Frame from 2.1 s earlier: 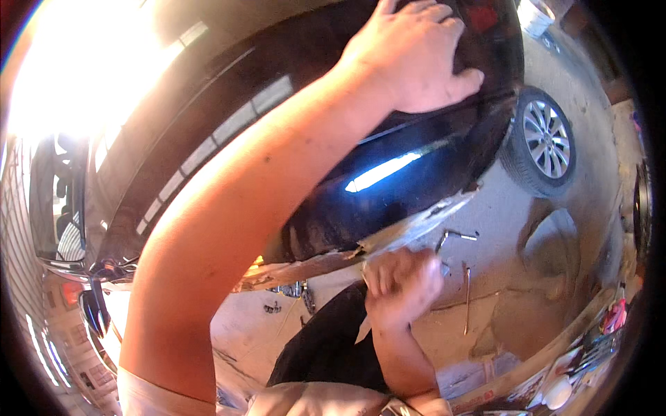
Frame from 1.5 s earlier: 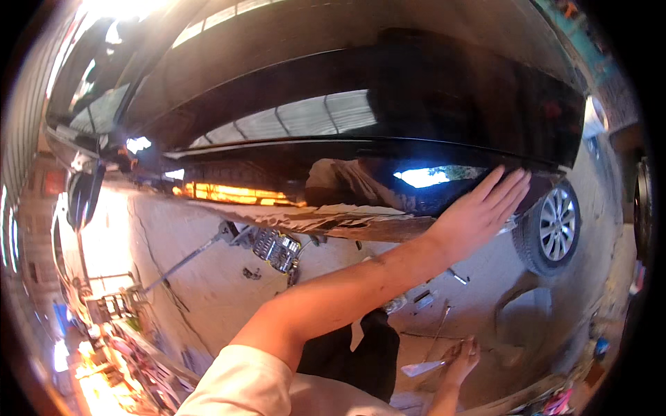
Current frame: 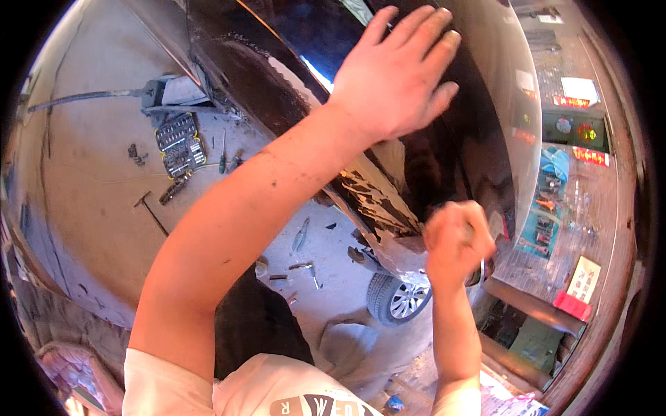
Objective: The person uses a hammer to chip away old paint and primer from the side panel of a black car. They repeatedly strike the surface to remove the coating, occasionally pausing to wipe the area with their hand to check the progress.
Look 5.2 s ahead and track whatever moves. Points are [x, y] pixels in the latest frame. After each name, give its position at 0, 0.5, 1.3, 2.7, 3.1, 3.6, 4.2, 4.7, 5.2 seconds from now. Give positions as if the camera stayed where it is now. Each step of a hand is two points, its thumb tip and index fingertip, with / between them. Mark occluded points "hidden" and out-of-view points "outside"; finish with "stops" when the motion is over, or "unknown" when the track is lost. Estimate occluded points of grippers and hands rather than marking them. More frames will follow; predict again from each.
flat metal scraper: hidden [444, 240] [415, 237] hidden hidden hidden [402, 267] hidden hidden
left hand: [451, 83]/[453, 29] [452, 86]/[446, 34] [454, 90]/[454, 38] [456, 89]/[454, 38] [457, 87]/[452, 35] [454, 84]/[452, 31] [446, 81]/[443, 26] [425, 85]/[395, 19] [341, 79]/[267, 60]
right hand: [461, 208]/[456, 219] [524, 275]/[500, 282] [477, 255]/[471, 280] [449, 262]/[433, 273] [457, 285]/[441, 288] [435, 280]/[433, 294] [414, 301]/[411, 314] [407, 275]/[402, 286] [455, 261]/[450, 271]

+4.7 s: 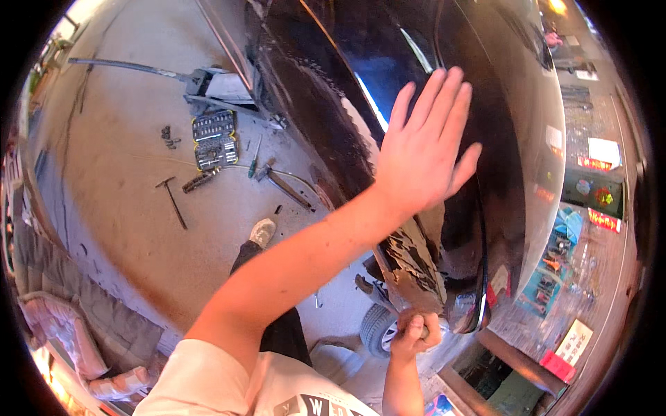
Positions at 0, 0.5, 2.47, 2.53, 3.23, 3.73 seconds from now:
flat metal scraper: hidden hidden [437, 349] [437, 351] [428, 341] [399, 339]
left hand: [469, 156]/[459, 92] [399, 133]/[336, 96] [449, 291]/[427, 261] [449, 298]/[430, 271] [433, 283]/[409, 235] [380, 288]/[405, 277]
right hand: [413, 316]/[406, 324] [456, 310]/[450, 319] [466, 320]/[463, 332] [466, 322]/[463, 335] [456, 321]/[451, 330] [430, 336]/[420, 342]

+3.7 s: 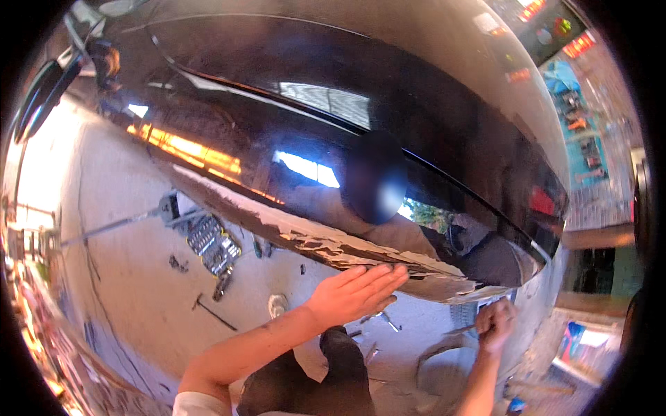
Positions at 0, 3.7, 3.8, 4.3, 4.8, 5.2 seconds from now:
metal body hammer with dark handle: [268, 249] [268, 249] [268, 249] [268, 249] [268, 249] [292, 244]
left hand: [389, 297]/[402, 270] [280, 204]/[280, 186] [270, 205]/[264, 189] [247, 309]/[239, 307] [230, 305]/[228, 305] [243, 280]/[241, 276]
right hand: [496, 304]/[490, 317] [334, 221]/[345, 208] [334, 216]/[345, 200] [361, 213]/[365, 198] [342, 216]/[348, 201] [333, 219]/[346, 203]

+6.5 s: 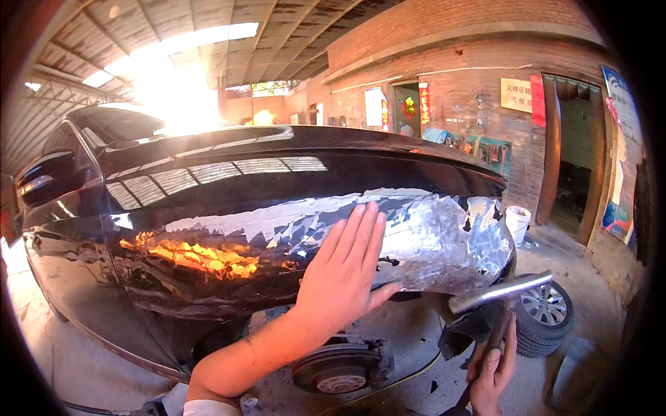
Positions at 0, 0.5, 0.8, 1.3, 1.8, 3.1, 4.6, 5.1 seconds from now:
metal body hammer with dark handle: [506, 304] [471, 255] [465, 258] [441, 254] [427, 246] [435, 252] [419, 236] [457, 253]
left hand: [396, 286]/[378, 219] [392, 289]/[365, 220] [386, 309]/[359, 244] unknown
right hand: [491, 345]/[511, 317] [455, 292]/[484, 248] [442, 292]/[473, 248] [433, 289]/[455, 243] [431, 280]/[449, 237] [426, 282]/[444, 239] [411, 275]/[423, 234] [442, 287]/[465, 250]

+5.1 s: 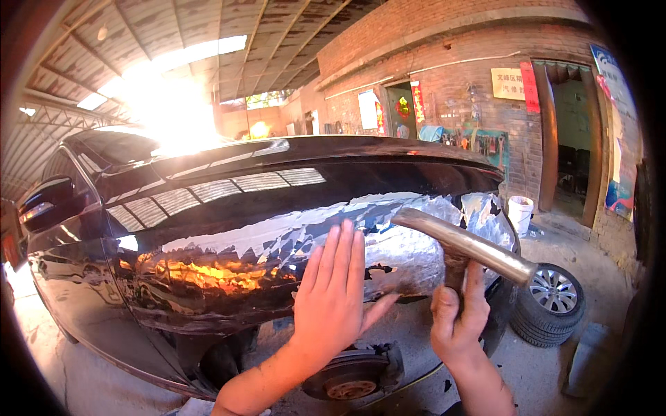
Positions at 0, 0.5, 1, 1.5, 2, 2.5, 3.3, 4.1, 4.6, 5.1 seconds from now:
metal body hammer with dark handle: [458, 254] [468, 259] [471, 263] [439, 267] [432, 279] [451, 283] [425, 267] [509, 259] [499, 255] [452, 245]
left hand: [391, 297]/[353, 234] [421, 317]/[397, 264] [416, 332]/[401, 284] [415, 335]/[400, 286] [413, 336]/[403, 289] [412, 339]/[403, 291] [411, 340]/[401, 293] [455, 253]/[422, 192] [445, 291]/[429, 234] [435, 299]/[423, 252]
right hand: [441, 291]/[462, 252] [453, 293]/[480, 255] [447, 297]/[457, 268] [435, 301]/[450, 261] [415, 307]/[422, 274] [421, 309]/[429, 272] [418, 297]/[426, 266] [489, 298]/[517, 259] [481, 294]/[512, 252] [452, 282]/[465, 240]

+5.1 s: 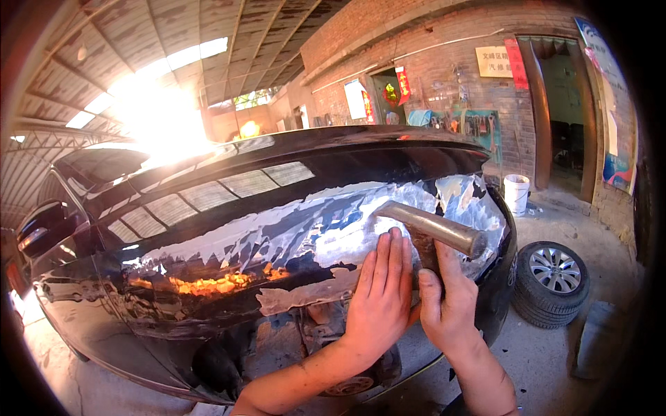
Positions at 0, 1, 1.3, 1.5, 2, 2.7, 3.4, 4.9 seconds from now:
metal body hammer with dark handle: [426, 235] [457, 248] [460, 248] [446, 237] [477, 235] [450, 228] [503, 232] [480, 306]
left hand: [418, 293]/[399, 243] [422, 293]/[402, 244] [417, 291]/[403, 247] [419, 295]/[401, 246] [432, 257]/[394, 196] [430, 299]/[411, 250] [447, 278]/[421, 218] [378, 313]/[376, 277]
right hand: [429, 277]/[440, 230] [438, 280]/[453, 236] [438, 282]/[455, 239] [436, 278]/[454, 232] [462, 277]/[477, 241] [444, 271]/[456, 232] [483, 273]/[499, 235] [473, 326]/[463, 311]

